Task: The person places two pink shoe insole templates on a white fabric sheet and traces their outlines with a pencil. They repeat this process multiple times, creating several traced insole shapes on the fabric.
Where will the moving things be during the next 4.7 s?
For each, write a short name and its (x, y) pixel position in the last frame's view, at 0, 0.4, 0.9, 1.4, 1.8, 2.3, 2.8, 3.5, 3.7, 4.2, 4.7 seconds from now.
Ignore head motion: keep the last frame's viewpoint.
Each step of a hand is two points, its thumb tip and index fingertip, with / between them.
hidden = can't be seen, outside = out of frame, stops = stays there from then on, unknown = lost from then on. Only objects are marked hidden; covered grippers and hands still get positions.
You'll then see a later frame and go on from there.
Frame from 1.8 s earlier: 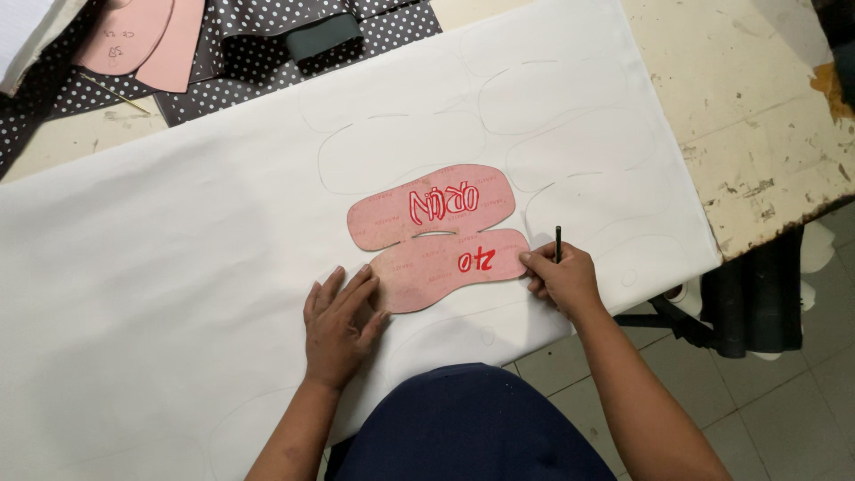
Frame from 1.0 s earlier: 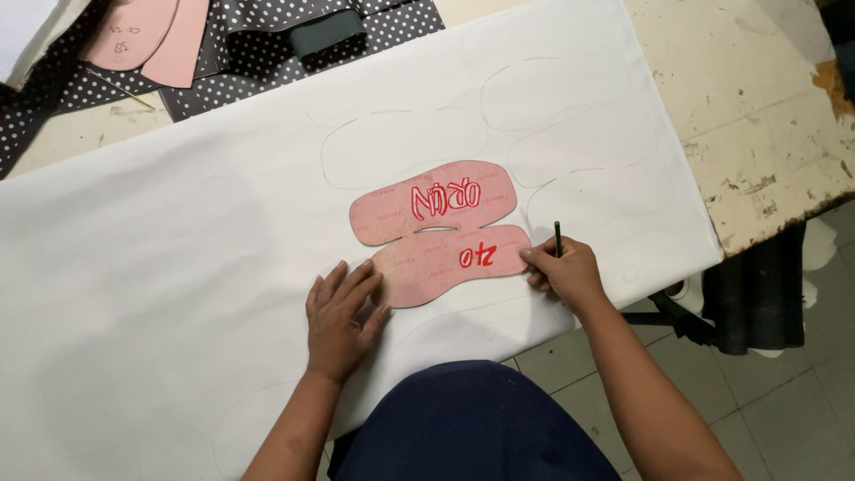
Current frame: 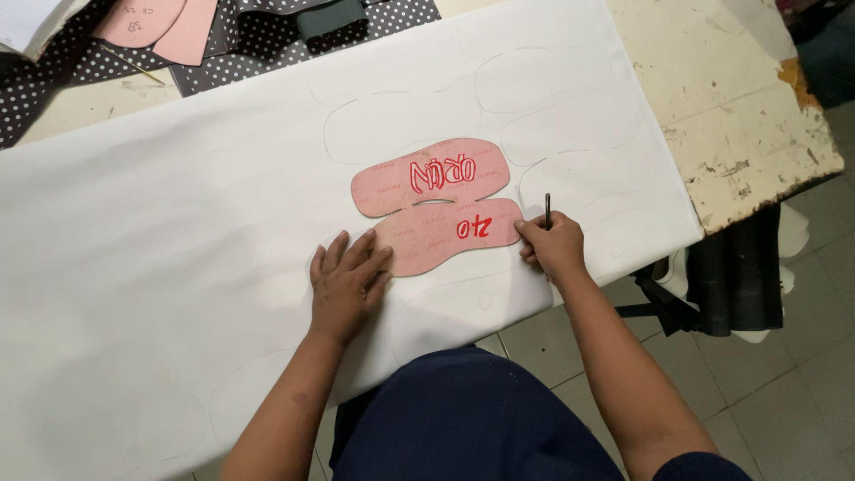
black pencil: (548, 218) (501, 180) (367, 232) (409, 197) (351, 167) (510, 122) (503, 195) (506, 249) (440, 271) (422, 272) (378, 236)
left hand: (385, 279)/(387, 252) (463, 284)/(442, 235) (465, 268)/(456, 246) (444, 259)/(442, 242) (447, 253)/(450, 230) (441, 261)/(448, 235) (439, 265)/(448, 236) (443, 223)/(444, 229) (443, 202)/(449, 224) (439, 230)/(449, 231) (431, 260)/(433, 233)
right hand: (518, 222)/(529, 230) (482, 186)/(487, 191) (357, 242)/(366, 241) (397, 202)/(405, 200) (341, 174)/(356, 173) (500, 122)/(503, 129) (498, 193)/(500, 194) (491, 252)/(494, 247) (431, 275)/(433, 266) (412, 271)/(414, 267) (369, 239)/(376, 239)

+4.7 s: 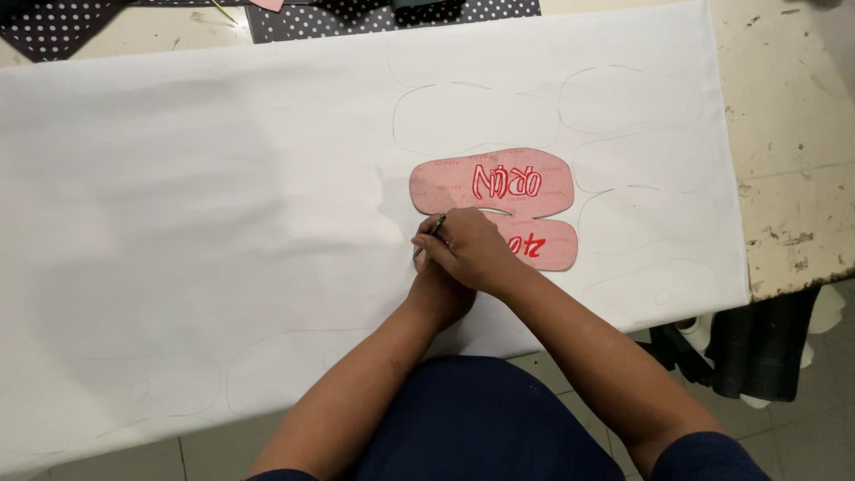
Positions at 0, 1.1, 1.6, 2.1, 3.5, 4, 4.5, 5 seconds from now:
pink joined pair of insole templates: (493, 214) (493, 214) (493, 214) (474, 223) (294, 111) stops
black pencil: (429, 237) (529, 206) (594, 237) (547, 261) (419, 160) (429, 166) stops
left hand: (471, 267)/(479, 241) (476, 275)/(490, 240) (470, 259)/(467, 228) (473, 263)/(467, 234) (239, 188)/(219, 150) (236, 189)/(217, 151) (233, 191)/(220, 161) (232, 185)/(219, 159)
right hand: (419, 238)/(425, 238) (515, 203)/(520, 201) (582, 236)/(575, 239) (530, 266)/(532, 269) (397, 159)/(401, 158) (403, 168)/(402, 164) stops

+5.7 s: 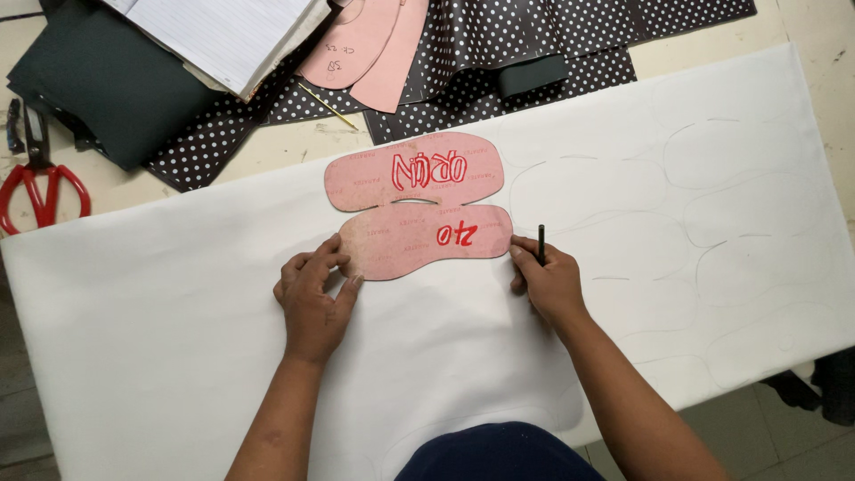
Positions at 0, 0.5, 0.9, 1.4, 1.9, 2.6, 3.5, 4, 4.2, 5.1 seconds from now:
black pencil: (541, 250) (543, 250) (545, 249) (547, 248) (544, 248) (458, 210) (354, 201) (344, 184) (328, 138) (507, 117)
left hand: (360, 282)/(346, 254) (359, 281)/(343, 250) (359, 281)/(339, 243) (358, 281)/(347, 260) (360, 280)/(353, 255) (486, 286)/(451, 236) (479, 279)/(454, 241) (447, 247)/(454, 240) (436, 237)/(447, 205) (420, 234)/(444, 183)
right hand: (516, 250)/(510, 244) (517, 251)/(511, 244) (518, 250)/(511, 245) (519, 250)/(513, 244) (518, 249)/(512, 244) (443, 217)/(442, 215) (344, 209)/(354, 206) (335, 192)/(348, 189) (316, 147)/(329, 146) (497, 112)/(494, 118)

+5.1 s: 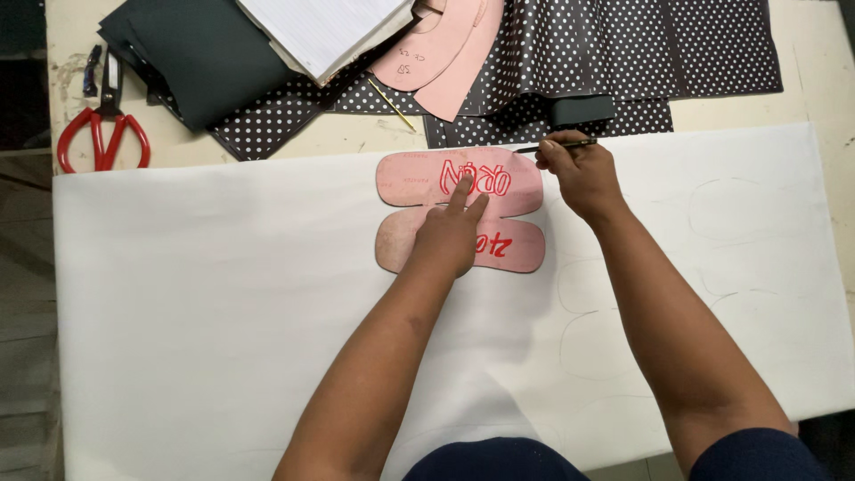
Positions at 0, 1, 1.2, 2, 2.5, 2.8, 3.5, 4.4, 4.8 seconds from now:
black pencil: (556, 146) (541, 134) (581, 167) (577, 242) (469, 277) (541, 261) (386, 222) (440, 162) (470, 188)
left hand: (454, 241)/(484, 197) (460, 244)/(487, 172) (453, 239)/(489, 170) (459, 257)/(488, 177) (458, 256)/(481, 177) (467, 254)/(478, 229) (491, 246)/(473, 238) (479, 266)/(472, 239) (480, 266)/(476, 232)
right hand: (548, 139)/(543, 145) (530, 126)/(528, 138) (569, 164)/(568, 173) (562, 243)/(564, 241) (461, 283)/(462, 276) (510, 256)/(506, 256) (379, 231)/(386, 231) (427, 165)/(434, 169) (459, 190)/(461, 191)

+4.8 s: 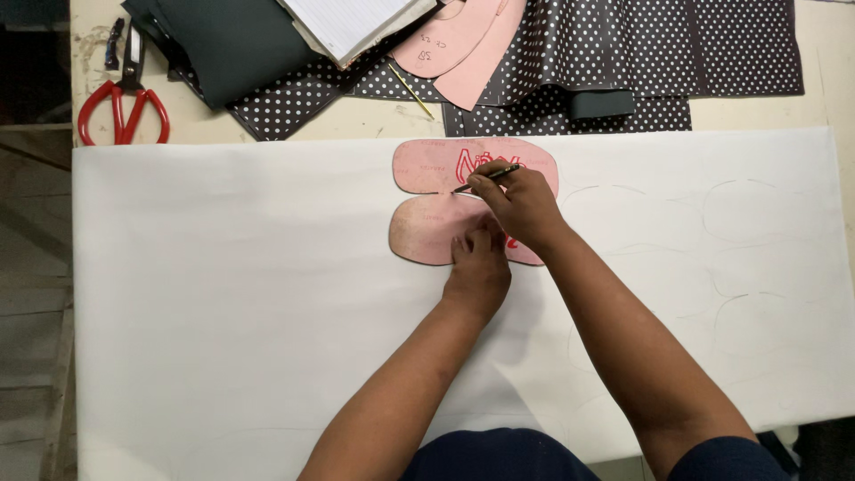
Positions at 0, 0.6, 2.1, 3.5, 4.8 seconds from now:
pink joined pair of insole templates: (474, 199) (474, 199) (472, 332) (476, 329) (478, 329)
black pencil: (486, 179) (497, 185) (572, 389) (582, 390) (583, 394)
left hand: (492, 258)/(488, 224) (489, 257)/(489, 232) (404, 380)/(387, 353) (410, 376)/(396, 338) (413, 374)/(399, 341)
right hand: (476, 180)/(477, 182) (495, 181)/(495, 184) (551, 393)/(558, 367) (560, 398)/(557, 380) (560, 395)/(558, 380)

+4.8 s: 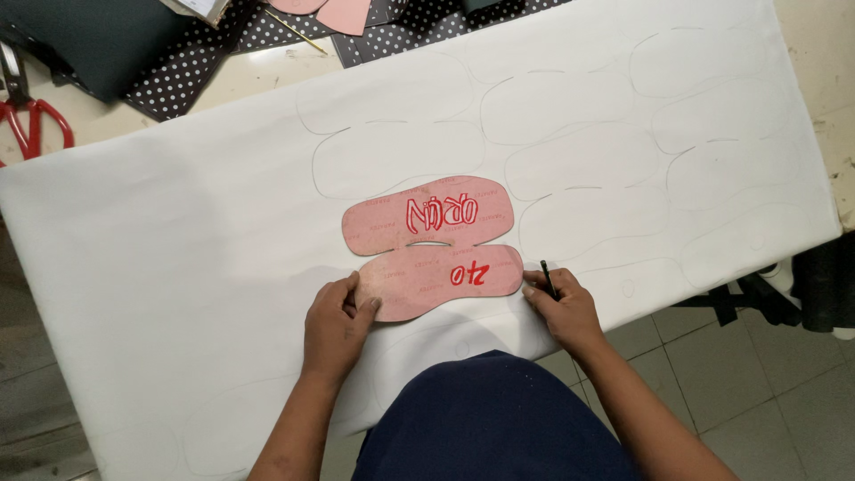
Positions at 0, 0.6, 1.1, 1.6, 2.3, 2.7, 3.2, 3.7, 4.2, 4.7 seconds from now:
black pencil: (550, 283) (550, 283) (550, 285) (546, 288) (544, 289) (542, 288) (490, 197) (381, 176) (534, 179) (504, 241)
left hand: (376, 302)/(358, 277) (378, 303)/(360, 277) (377, 302)/(358, 276) (375, 302)/(355, 277) (375, 300)/(354, 276) (380, 304)/(369, 280) (418, 283)/(427, 243) (428, 266)/(432, 238) (425, 279)/(435, 236) (422, 279)/(451, 240)
right hand: (528, 289)/(526, 278) (529, 289)/(527, 278) (529, 289)/(527, 279) (526, 293)/(523, 278) (526, 296)/(528, 291) (526, 296)/(527, 289) (475, 198)/(472, 201) (374, 180)/(378, 181) (521, 182)/(525, 178) (499, 248)/(498, 240)

